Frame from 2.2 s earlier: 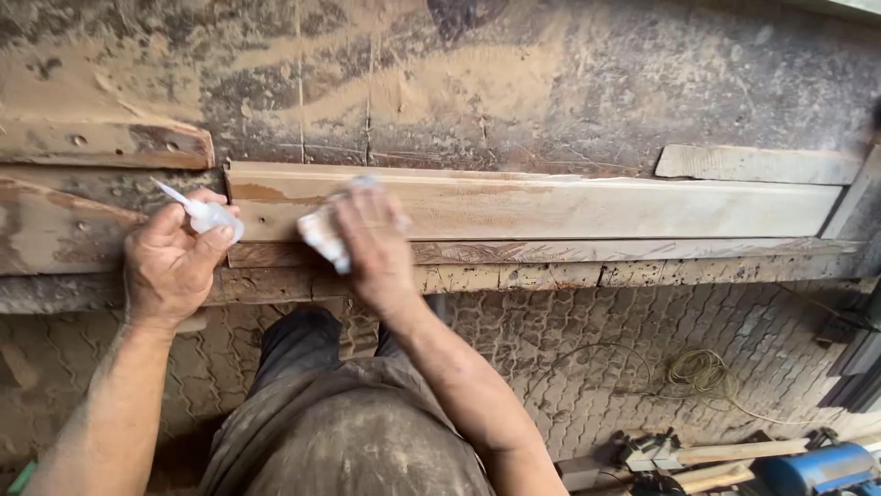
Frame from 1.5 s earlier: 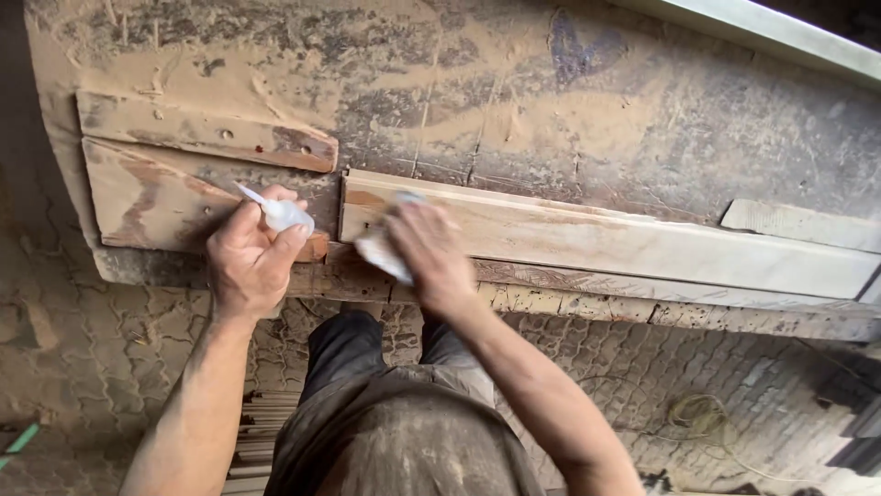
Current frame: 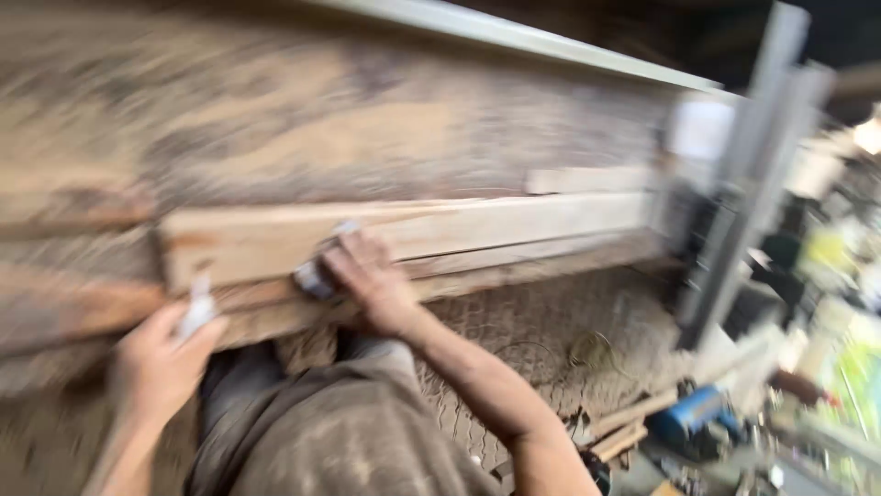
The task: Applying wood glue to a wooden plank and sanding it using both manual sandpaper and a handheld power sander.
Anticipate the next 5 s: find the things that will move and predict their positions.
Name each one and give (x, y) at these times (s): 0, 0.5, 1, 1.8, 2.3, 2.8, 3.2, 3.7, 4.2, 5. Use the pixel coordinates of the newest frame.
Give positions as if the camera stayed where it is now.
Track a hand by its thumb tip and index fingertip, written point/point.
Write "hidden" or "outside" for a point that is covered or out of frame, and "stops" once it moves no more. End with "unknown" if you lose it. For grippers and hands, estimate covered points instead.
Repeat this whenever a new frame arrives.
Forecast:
small white glue bottle: (197, 313) (316, 303) (420, 294) (245, 430) (256, 432) (262, 419) (267, 402) (218, 412) (215, 416) (107, 291)
worn piece of sandpaper: (324, 265) (348, 258) (348, 258) (348, 258) (348, 258) (343, 265) (350, 240) (234, 295) (221, 292) (238, 283)
white plastic tub of sawdust: (699, 131) (741, 116) (660, 136) (500, 148) stops
right hand: (341, 308)/(337, 250) (656, 159)/(687, 140) (620, 166)/(613, 172) (500, 138)/(501, 139) (253, 265)/(253, 257) (352, 298)/(325, 259) (353, 253)/(331, 231) (246, 293)/(204, 281) (229, 284)/(188, 268) (235, 272)/(197, 253)

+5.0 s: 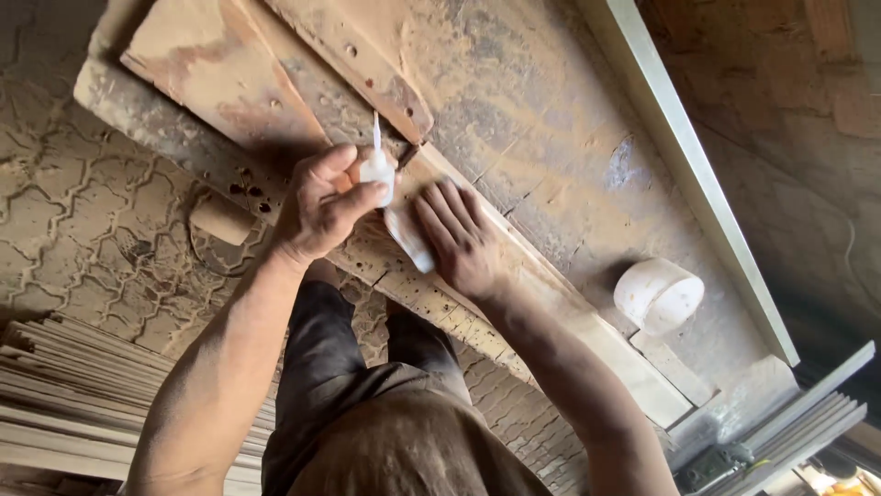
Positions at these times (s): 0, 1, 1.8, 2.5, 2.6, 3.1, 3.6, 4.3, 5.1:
small white glue bottle: (377, 174) (383, 253) (373, 228) (415, 152) (412, 157) (416, 152) (425, 166) (427, 168) (378, 232)
worn piece of sandpaper: (414, 234) (462, 282) (528, 318) (438, 275) (402, 251) (450, 257) (379, 243) (380, 240) (434, 289)
left hand: (383, 183)/(389, 169) (399, 260)/(374, 265) (387, 230)/(383, 217) (419, 173)/(413, 166) (422, 170)/(410, 164) (427, 167)/(417, 164) (436, 183)/(417, 170) (436, 184)/(402, 174) (391, 235)/(369, 241)
right hand: (425, 226)/(422, 192) (477, 283)/(468, 255) (522, 314)/(535, 300) (436, 274)/(441, 249) (433, 257)/(432, 228) (450, 261)/(463, 234) (407, 252)/(403, 214) (412, 254)/(405, 215) (450, 295)/(449, 264)

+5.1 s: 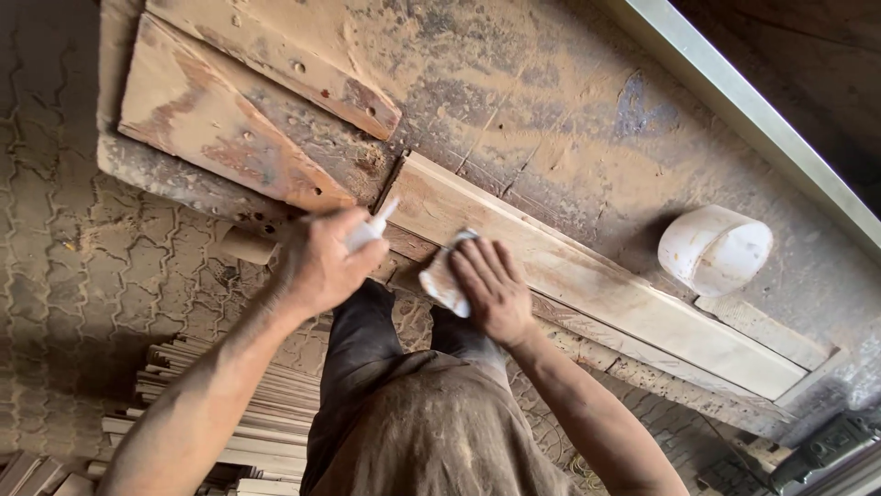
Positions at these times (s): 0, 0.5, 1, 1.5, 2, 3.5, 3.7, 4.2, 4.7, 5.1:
small white glue bottle: (366, 233) (375, 246) (371, 227) (425, 252) (558, 303) (461, 330) (421, 322) (338, 316) (320, 297) (314, 294)
worn piece of sandpaper: (446, 277) (489, 293) (489, 292) (499, 299) (624, 349) (623, 330) stops
left hand: (379, 234)/(359, 243) (389, 252)/(372, 260) (390, 230)/(370, 241) (444, 260)/(432, 254) (572, 312)/(551, 306) (477, 336)/(462, 327) (437, 329)/(428, 316) (352, 316)/(347, 306) (334, 302)/(330, 288) (329, 301)/(325, 282)
right hand: (464, 280)/(455, 249) (505, 297)/(499, 271) (504, 299)/(500, 270) (517, 307)/(513, 278) (620, 356)/(642, 334) (700, 246)/(697, 252) (674, 257)/(676, 253) (414, 229)/(412, 204) (388, 283)/(401, 231) (367, 285)/(389, 212)

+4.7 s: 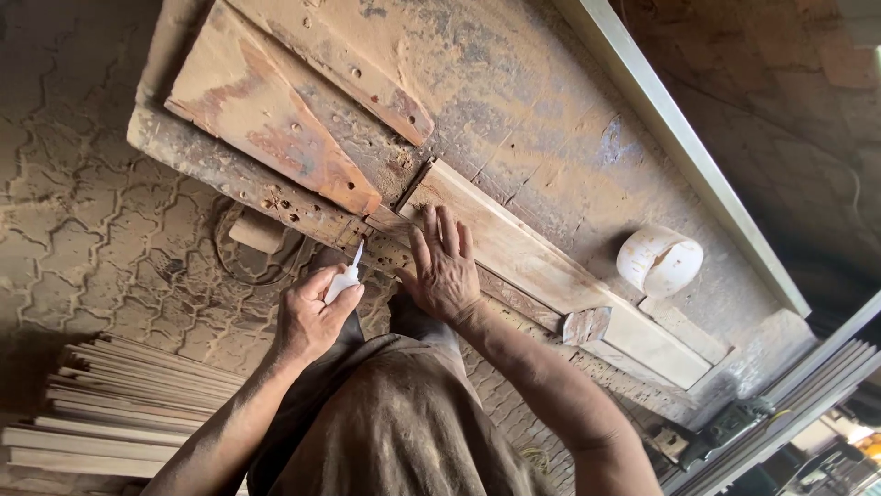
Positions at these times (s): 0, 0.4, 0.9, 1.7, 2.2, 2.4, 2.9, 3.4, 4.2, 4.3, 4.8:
small white glue bottle: (343, 282) (336, 278) (349, 252) (404, 224) (398, 236) (401, 239) (390, 237) (390, 250) (559, 308) (565, 311) (532, 296)
worn piece of sandpaper: (586, 325) (586, 325) (586, 325) (586, 325) (586, 325) (586, 325) (586, 325) (586, 325) (617, 338) stops
left hand: (358, 287)/(350, 275) (353, 286)/(346, 269) (370, 259)/(360, 240) (425, 228)/(410, 239) (420, 240)/(399, 256) (421, 243)/(405, 256) (412, 241)/(396, 254) (414, 256)/(399, 262) (583, 316)/(566, 315) (587, 317)/(570, 319) (556, 305)/(540, 313)
right hand: (399, 275)/(416, 227) (380, 274)/(410, 209) (369, 265)/(397, 197) (479, 298)/(533, 277) (480, 296)/(533, 276) (479, 296)/(532, 276) (478, 295)/(532, 276) (478, 297)/(532, 280) (604, 351)/(624, 332) stops

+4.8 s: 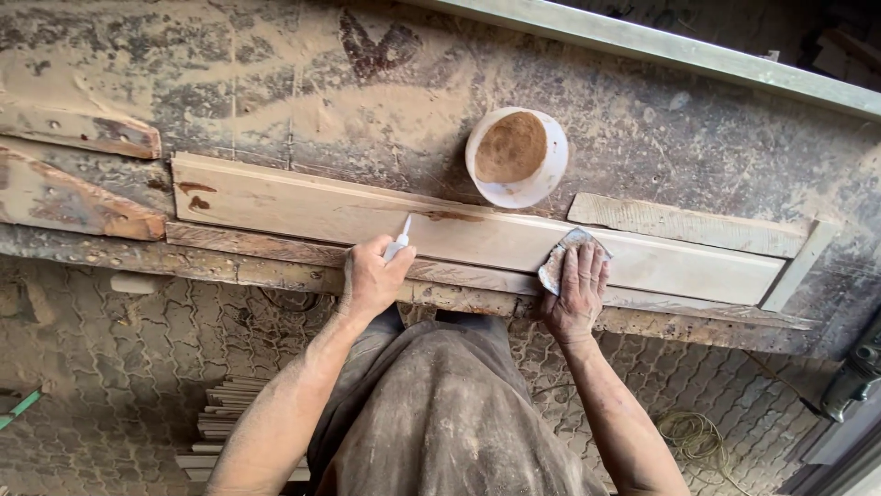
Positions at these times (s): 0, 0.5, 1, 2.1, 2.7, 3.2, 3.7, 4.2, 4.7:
small white glue bottle: (395, 248) (345, 237) (337, 221) (760, 249) outside stops
worn piece of sandpaper: (567, 259) (569, 254) (470, 245) outside (867, 257) stops
white plastic tub of sawdust: (516, 157) (516, 157) (504, 154) outside outside stops
handheld power sander with yellow disc: (856, 369) (856, 369) (856, 369) (856, 369) (856, 369) (705, 344) (532, 295) (559, 298) (691, 296)
left hand: (411, 249)/(396, 265) (352, 239)/(343, 257) (352, 230)/(343, 236) (795, 266)/(798, 242) outside (721, 428)/(711, 385) (562, 389)/(531, 358) (609, 377)/(577, 356) (710, 371)/(664, 343)
right hand: (556, 277)/(573, 249) (556, 274)/(576, 243) (502, 266)/(487, 248) outside (870, 334)/outside (794, 413)/(782, 359) (597, 377)/(582, 328) (612, 351)/(589, 318) (748, 358)/(717, 332)

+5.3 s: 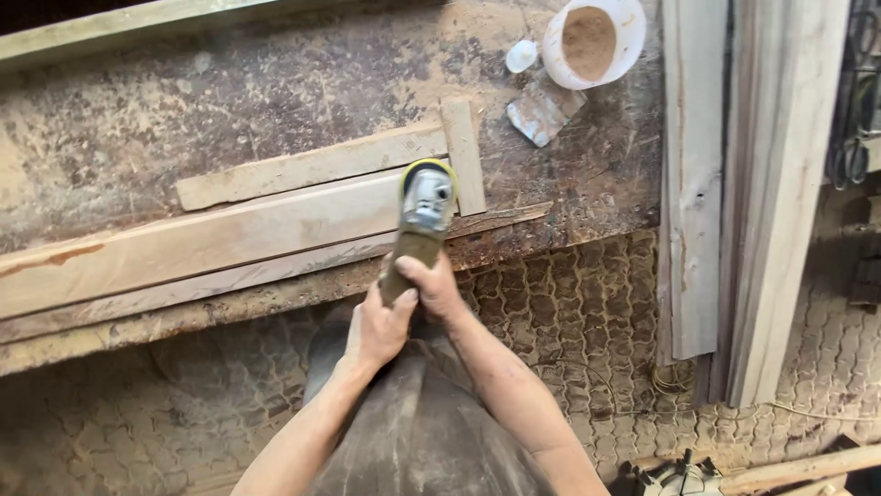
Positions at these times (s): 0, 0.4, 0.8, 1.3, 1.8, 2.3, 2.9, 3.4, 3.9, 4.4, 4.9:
handheld power sander with yellow disc: (418, 231) (348, 253) (351, 241) (76, 305) (128, 294) (400, 237) (181, 306) (423, 234) (102, 290) outside outside
left hand: (405, 292)/(384, 283) (355, 313)/(348, 309) (331, 311)/(317, 297) (70, 374)/(95, 376) (112, 367)/(135, 363) (337, 315)/(320, 307) (185, 372)/(202, 362) (377, 316)/(349, 300) (61, 379)/(82, 367) outside outside
right hand: (395, 263)/(392, 248) (338, 291)/(345, 259) (316, 283)/(312, 275) outside/(15, 337) (63, 354)/(87, 324) (335, 281)/(329, 273) (148, 361)/(176, 323) (384, 275)/(374, 270) (6, 363)/(29, 343) outside outside

